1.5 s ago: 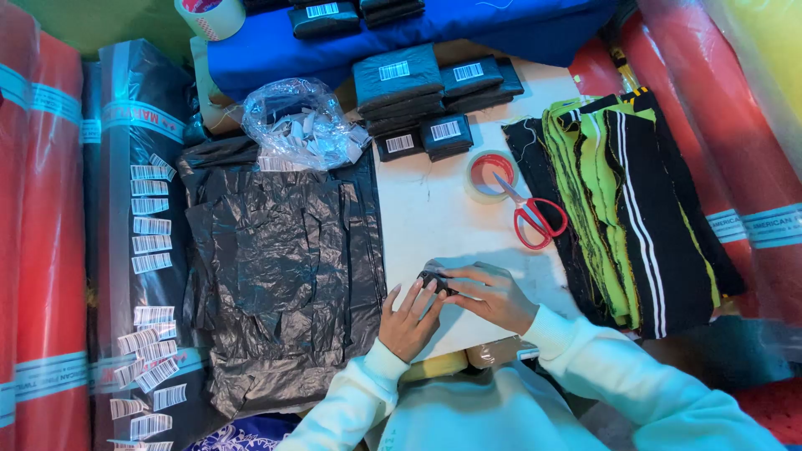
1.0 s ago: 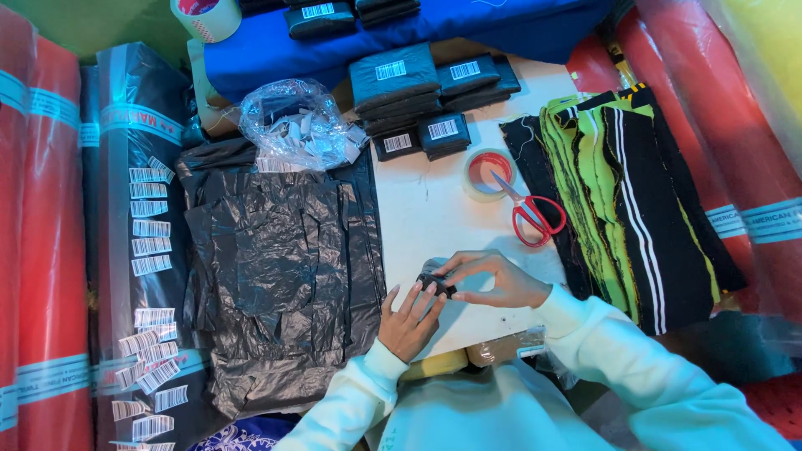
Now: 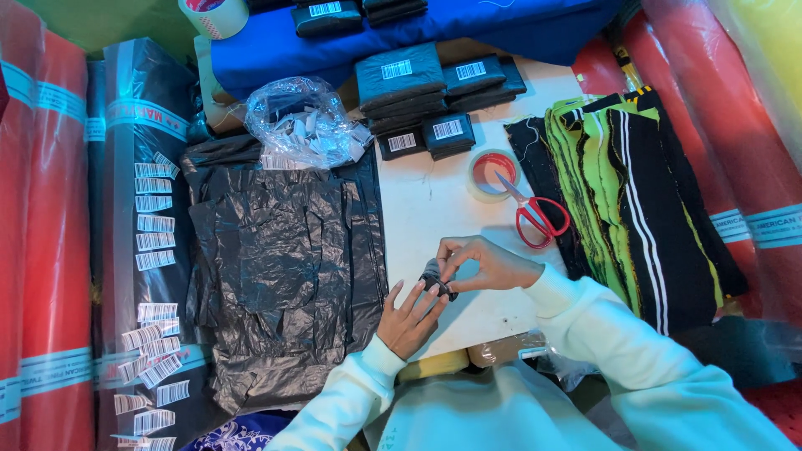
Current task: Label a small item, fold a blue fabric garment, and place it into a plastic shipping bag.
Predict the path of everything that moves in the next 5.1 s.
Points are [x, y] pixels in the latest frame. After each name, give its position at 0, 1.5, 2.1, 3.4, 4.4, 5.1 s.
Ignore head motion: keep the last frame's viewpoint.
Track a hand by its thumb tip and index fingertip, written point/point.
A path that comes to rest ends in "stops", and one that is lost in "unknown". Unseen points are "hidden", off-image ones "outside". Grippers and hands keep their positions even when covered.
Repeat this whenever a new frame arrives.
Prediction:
small black plastic-wrapped parcel: [436, 282] [456, 282] [451, 271] stops
left hand: [435, 310]/[449, 296] [429, 266]/[416, 243] [445, 240]/[437, 228] [443, 236]/[439, 237] stops
right hand: [445, 286]/[441, 284] [437, 255]/[444, 249] [452, 247]/[454, 236] [450, 243]/[452, 234] [449, 234]/[448, 215] [449, 229]/[448, 228]

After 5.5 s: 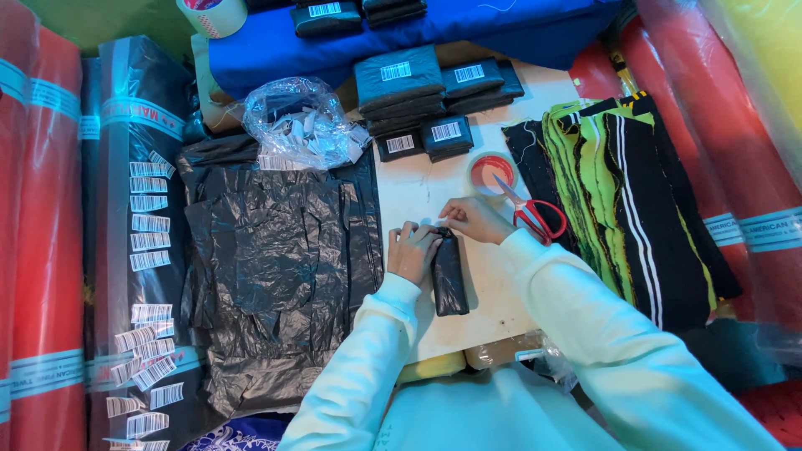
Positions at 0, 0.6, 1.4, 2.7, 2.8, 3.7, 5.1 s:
left hand: [441, 239]/[436, 242] [439, 239]/[428, 241] [437, 240]/[434, 243] [439, 261]/[440, 253] [440, 261]/[441, 255] [440, 275]/[441, 265] [437, 282]/[446, 274]
right hand: [445, 226]/[442, 220] [447, 235]/[449, 233] [448, 240]/[445, 233] [445, 267]/[442, 244] [444, 267]/[440, 246] [449, 274]/[448, 260] [439, 290]/[441, 259]

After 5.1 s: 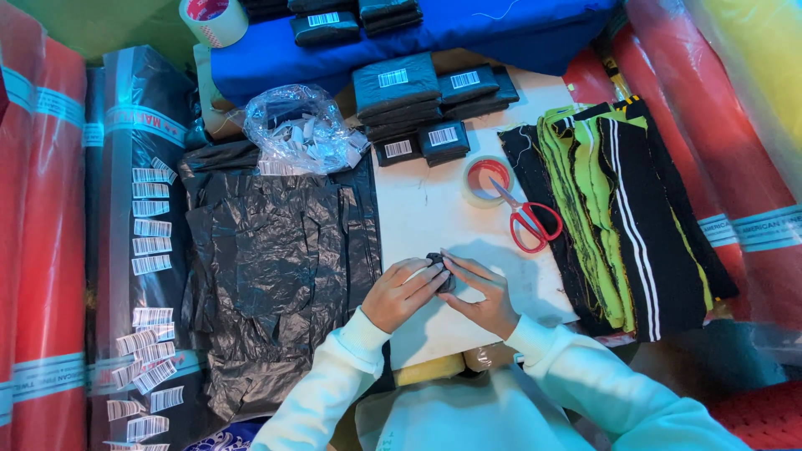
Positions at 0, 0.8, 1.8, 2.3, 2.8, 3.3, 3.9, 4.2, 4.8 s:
right hand: [439, 291]/[441, 261] [497, 217]/[500, 213] [468, 209]/[468, 204] [480, 242]/[466, 248] [469, 257]/[464, 250] [453, 270]/[443, 252] [449, 280]/[453, 247] [445, 283]/[451, 247] [457, 264]/[456, 252]

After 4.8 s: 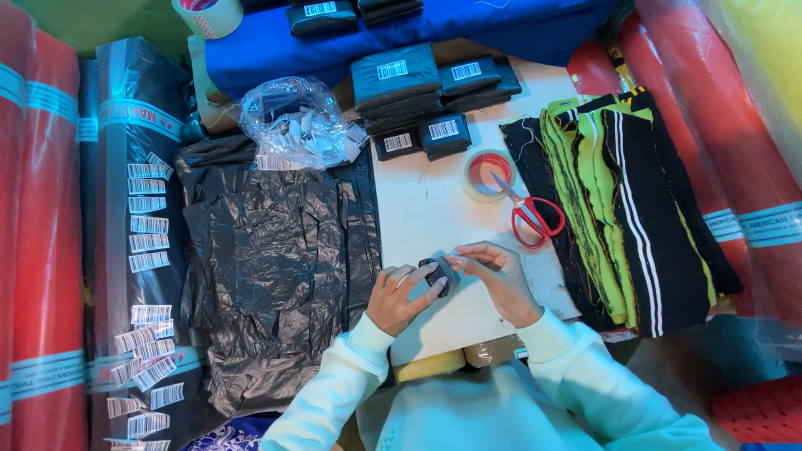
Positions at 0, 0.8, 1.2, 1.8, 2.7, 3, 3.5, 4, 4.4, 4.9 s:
left hand: [435, 287]/[441, 284] [442, 283]/[452, 282] [445, 284]/[454, 282] [442, 285]/[457, 283] [445, 287]/[457, 286] [448, 286]/[461, 285] [449, 288]/[457, 284] [447, 288]/[458, 283] stops
right hand: [456, 261]/[454, 248] [458, 265]/[468, 242] [460, 267]/[467, 239] [459, 264]/[459, 239] [455, 270]/[457, 253] [462, 255]/[463, 268] [458, 260]/[460, 276] [456, 259]/[457, 276] [456, 254]/[455, 271] [454, 256]/[447, 260]

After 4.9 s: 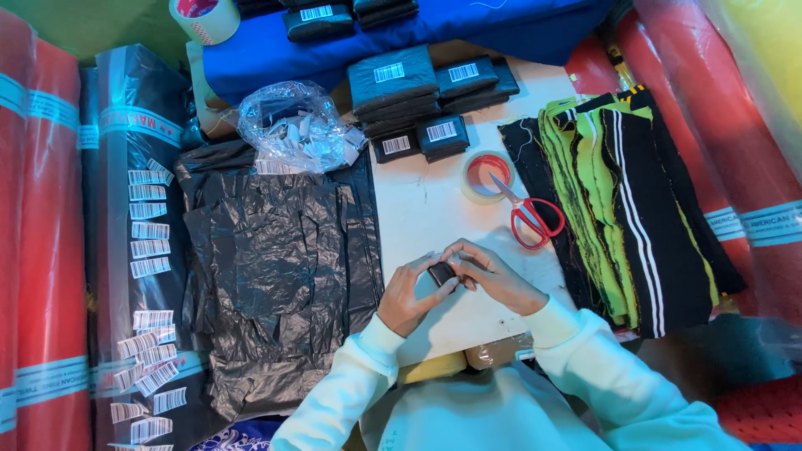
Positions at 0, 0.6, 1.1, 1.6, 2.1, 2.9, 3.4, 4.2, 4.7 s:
small black plastic-wrapped parcel: [442, 273] [427, 267] [438, 276] [443, 282] [445, 262] stops
left hand: [446, 285]/[456, 278] [435, 285]/[409, 259] [425, 256]/[424, 234] [422, 257]/[438, 231] [428, 260]/[434, 247] [431, 276]/[435, 270] [422, 272]/[427, 265] [423, 266]/[425, 250] [433, 265]/[437, 253]
right hand: [453, 258]/[446, 261] [442, 272]/[442, 260] [443, 265]/[440, 274] [447, 260]/[431, 255] [447, 267]/[439, 251] [451, 269]/[468, 251] [453, 267]/[465, 250] [457, 267]/[474, 248] [456, 267]/[463, 240]

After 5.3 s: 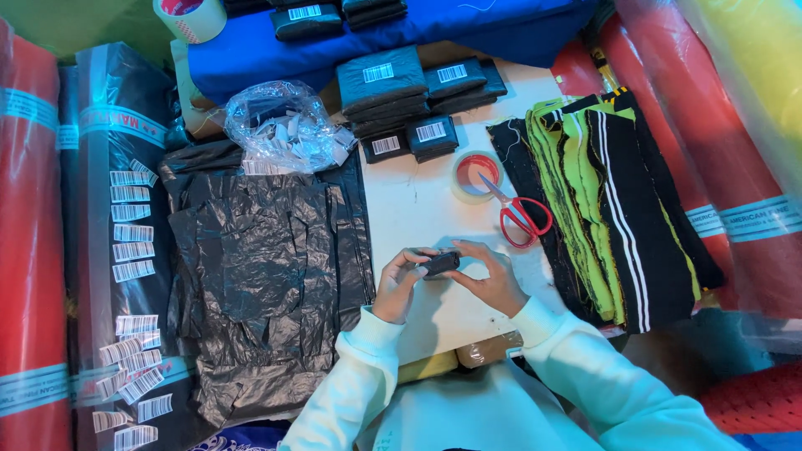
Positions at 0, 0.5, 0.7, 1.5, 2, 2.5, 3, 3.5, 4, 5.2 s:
left hand: [429, 267]/[430, 263] [428, 273]/[428, 271] [429, 274]/[430, 271] [425, 274]/[424, 287] [429, 267]/[428, 289] [436, 262]/[422, 280] [431, 261]/[443, 271] [420, 265]/[449, 270] [406, 256]/[445, 254] [419, 266]/[439, 255]
right hand: [447, 270]/[453, 240] [457, 264]/[445, 256] [456, 267]/[447, 260] [459, 263]/[446, 256] [454, 258]/[432, 260] [449, 256]/[427, 259] [461, 255]/[429, 251] [462, 253]/[433, 242] [434, 283]/[439, 238] [435, 277]/[433, 240]

